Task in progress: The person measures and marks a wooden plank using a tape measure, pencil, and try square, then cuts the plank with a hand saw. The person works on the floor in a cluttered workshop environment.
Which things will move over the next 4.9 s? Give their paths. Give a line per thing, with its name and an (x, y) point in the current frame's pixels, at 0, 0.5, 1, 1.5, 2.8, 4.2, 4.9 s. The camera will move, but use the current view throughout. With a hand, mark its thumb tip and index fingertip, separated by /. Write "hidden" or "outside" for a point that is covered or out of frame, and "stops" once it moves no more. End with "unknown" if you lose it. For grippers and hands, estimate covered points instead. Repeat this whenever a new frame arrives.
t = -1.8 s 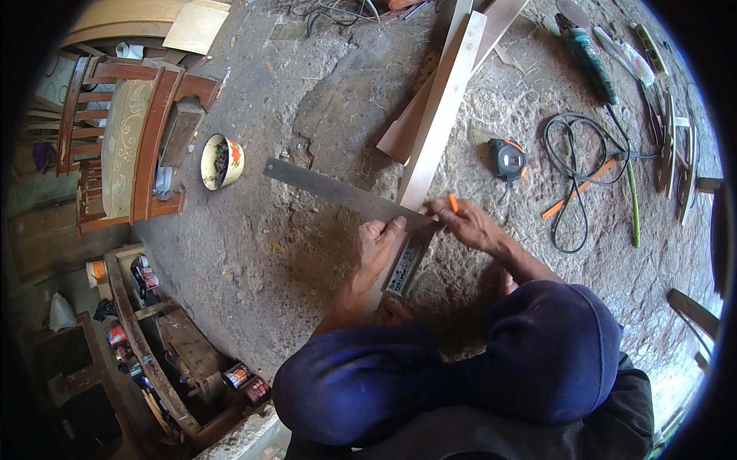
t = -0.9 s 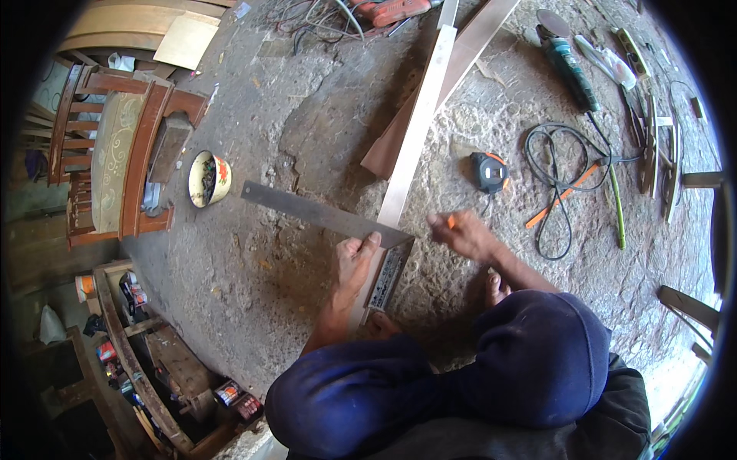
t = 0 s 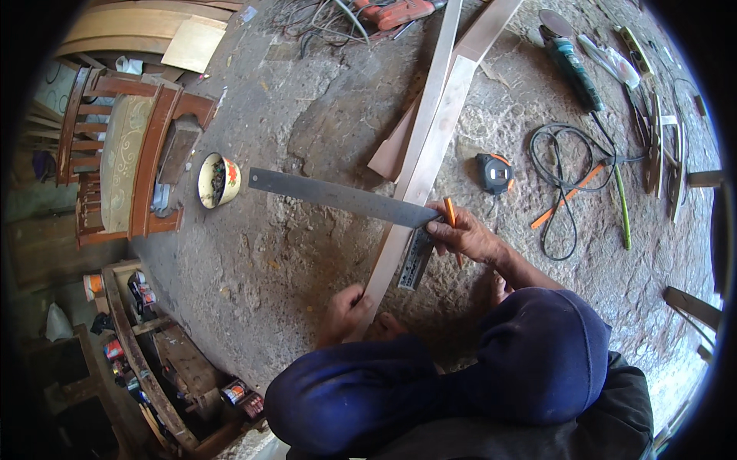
metal try square: (362, 204) (356, 206) (350, 208) (349, 208) (344, 217) (378, 143) (341, 211)
orange carpenter pencil: (454, 228) (445, 233) (443, 232) (441, 230) (443, 215) (468, 187) (449, 217)
narrow pale wooden strip: (395, 244) (388, 256) (386, 260) (387, 261) (382, 263) (373, 292) (380, 305)
left hand: (373, 296)/(365, 301) (397, 228)/(398, 230) (401, 227)/(401, 228) (398, 226)/(395, 229) (391, 228)/(386, 237) (373, 297)/(370, 298) (399, 245)/(400, 222)
right hand: (429, 227)/(420, 217) (420, 237)/(413, 229) (419, 237)/(414, 233) (419, 233)/(411, 231) (437, 213)/(424, 210) (447, 180)/(437, 164) (428, 226)/(419, 195)

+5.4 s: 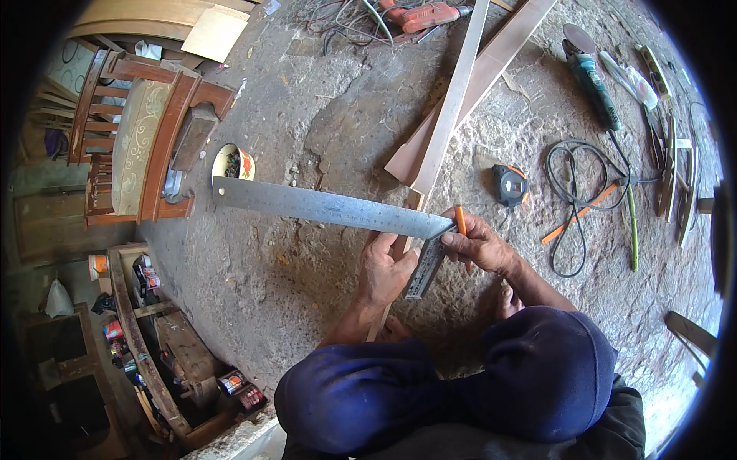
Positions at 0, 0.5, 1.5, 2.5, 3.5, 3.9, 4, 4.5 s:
metal try square: (357, 213) (363, 204) (365, 196) (366, 200) (459, 141) (588, 191) (585, 194) (579, 191)
orange carpenter pencil: (463, 230) (463, 226) (461, 223) (467, 208) (535, 218) (586, 273) (585, 276) (583, 292)
narrow pale wooden strip: (380, 316) (383, 311) (380, 315) (377, 313) (400, 303) (379, 277) (387, 279) (343, 287)
narrow pale wooden strip: (427, 172) (427, 172) (427, 172) (427, 172) (427, 172) (427, 172) (427, 172) (421, 150)
left hand: (411, 249)/(410, 222) (413, 232)/(418, 216) (413, 212)/(413, 212) (405, 212)/(404, 230) (423, 264)/(418, 255) (398, 249)/(385, 249) (405, 252)/(392, 250) (351, 274)/(341, 258)
right hand: (446, 235)/(439, 229) (443, 229)/(437, 223) (439, 223)/(435, 218) (453, 217)/(444, 202) (521, 200)/(516, 201) (596, 248)/(591, 250) (594, 252)/(589, 255) (588, 249)/(589, 263)

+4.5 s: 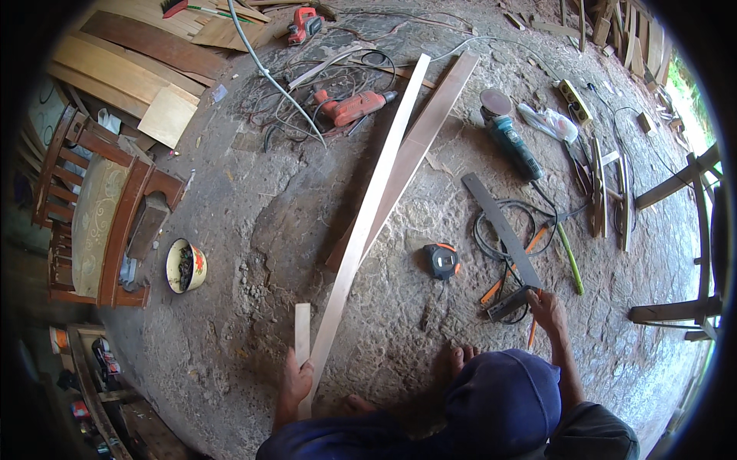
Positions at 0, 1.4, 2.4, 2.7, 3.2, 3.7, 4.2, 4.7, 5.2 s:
orange carpenter pencil: (533, 330) hidden hidden hidden (538, 314) stops
narrow pale wooden strip: (303, 374) (290, 379) (327, 398) (344, 372) (333, 341) (347, 319) (334, 314) (291, 327) (288, 333)
narrow pale wooden strip: (356, 244) (342, 277) (420, 236) (434, 230) (354, 299) (359, 297) (343, 312) (295, 330) (288, 337)
left hand: (309, 362)/(297, 347) (310, 337)/(293, 321) (370, 324)/(360, 290) (384, 308)/(379, 277) (371, 289)/(351, 255) (393, 263)/(366, 215) (336, 336)/(317, 300) (292, 345)/(280, 316) (294, 341)/(283, 316)
right hand: (529, 293)/(533, 303) (368, 244)/(347, 229) (456, 105)/(458, 101) (481, 112)/(479, 110) (402, 208)/(403, 187) (394, 217)/(393, 198) (414, 188)/(419, 177) (377, 213)/(392, 192) (370, 217)/(371, 207)

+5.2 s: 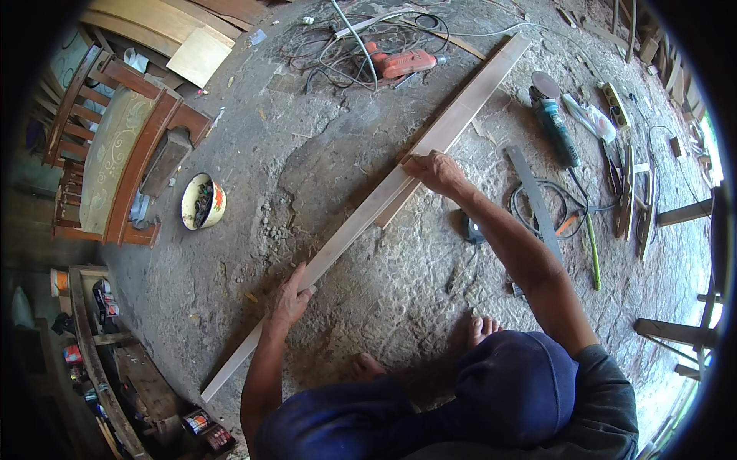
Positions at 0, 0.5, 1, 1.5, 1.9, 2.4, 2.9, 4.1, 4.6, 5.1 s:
narrow pale wooden strip: (306, 279) (317, 265) (283, 249) (288, 263) (279, 265) (243, 279) (266, 273) (286, 290) stops
narrow pale wooden strip: (309, 282) (322, 267) (288, 252) (292, 265) (286, 266) (248, 280) (270, 275) (290, 292) stops
wide reddish-brown wooden planks: (451, 122) (451, 122) (456, 111) (467, 127) (476, 128) (546, 158) (425, 234) (351, 231) stops
left hand: (310, 290)/(301, 262) (315, 281)/(304, 257) (283, 273)/(274, 247) (288, 284)/(277, 258) (277, 289)/(266, 262) (247, 297)/(231, 273) (267, 291)/(253, 268) (291, 299)/(282, 278) (294, 296)/(285, 274) (295, 294)/(286, 274)
right hand: (410, 170)/(410, 162) (410, 172)/(404, 166) (394, 184)/(393, 164) (414, 210)/(429, 188) (452, 184)/(487, 162) (560, 284)/(571, 239) (526, 341)/(525, 318) (397, 205)/(394, 193) (386, 205)/(367, 189) (390, 195)/(383, 191)

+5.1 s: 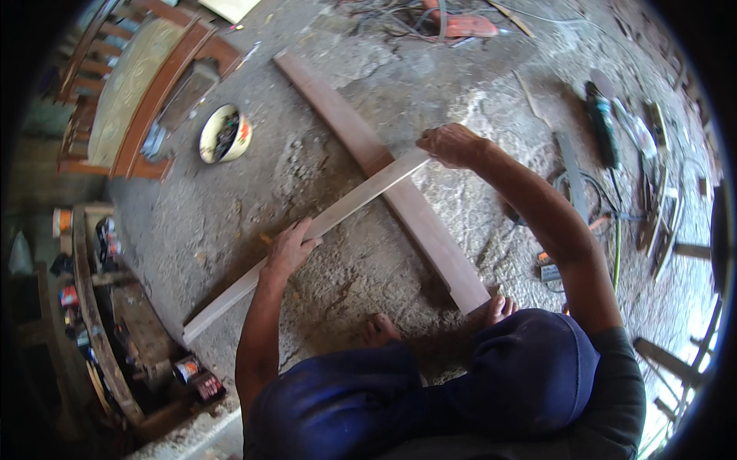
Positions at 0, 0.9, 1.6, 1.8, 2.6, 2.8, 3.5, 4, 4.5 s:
narrow pale wooden strip: (309, 231) (294, 245) (304, 237) (304, 236) (303, 237) (302, 237) (310, 228) (322, 218) (321, 220)
narrow pale wooden strip: (311, 235) (295, 249) (309, 240) (309, 239) (308, 240) (307, 240) (315, 231) (326, 221) (325, 225)
left hand: (316, 241)/(308, 219) (273, 271)/(269, 257) (268, 273)/(264, 256) (267, 275)/(263, 257) (270, 273)/(265, 256) (269, 273)/(265, 258) (273, 271)/(268, 253) (288, 261)/(281, 243) (289, 252)/(286, 243)
right hand: (433, 151)/(427, 147) (435, 155)/(426, 144) (422, 148)/(418, 145) (419, 147)/(417, 147) (421, 150)/(414, 145) (417, 149)/(414, 147) (424, 145)/(422, 145) (432, 135)/(434, 136) (436, 178)/(418, 136)

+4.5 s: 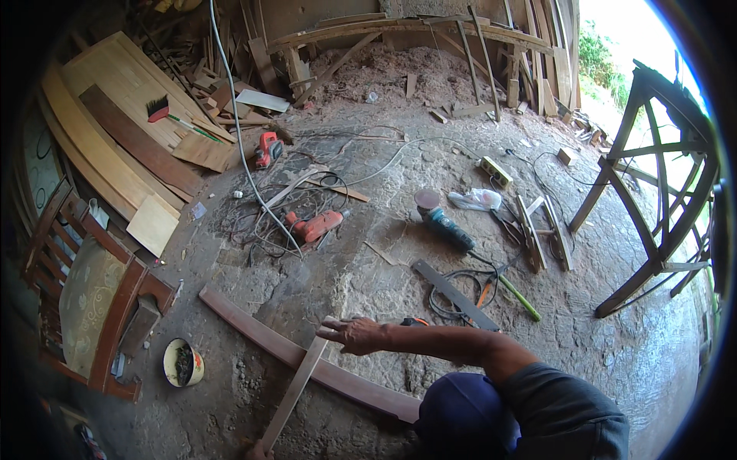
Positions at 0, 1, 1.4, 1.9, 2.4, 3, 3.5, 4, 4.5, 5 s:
narrow pale wooden strip: (282, 414) (268, 445) stops
narrow pale wooden strip: (286, 415) (269, 451) stops
hand saw: hidden hidden hidden (411, 14) (411, 14) (406, 13) (384, 12) (344, 14) (332, 57) (315, 126)
left hand: (269, 446)/(264, 441) outside (433, 389)/(414, 360) (303, 169)/(301, 176) (268, 161)/(270, 169) (409, 138)/(415, 155) (445, 119)/(459, 130) (434, 137)/(439, 145) (502, 147)/(500, 159) (524, 241)/(523, 233)
right hand: (343, 352)/(317, 331) (480, 400)/(488, 383) (515, 382)/(512, 387) (574, 363)/(575, 373) (479, 135)/(482, 142) (420, 38)/(413, 31) (409, 30)/(402, 24) (354, 35)/(338, 40) (335, 86)/(323, 100) (343, 127)/(340, 136)

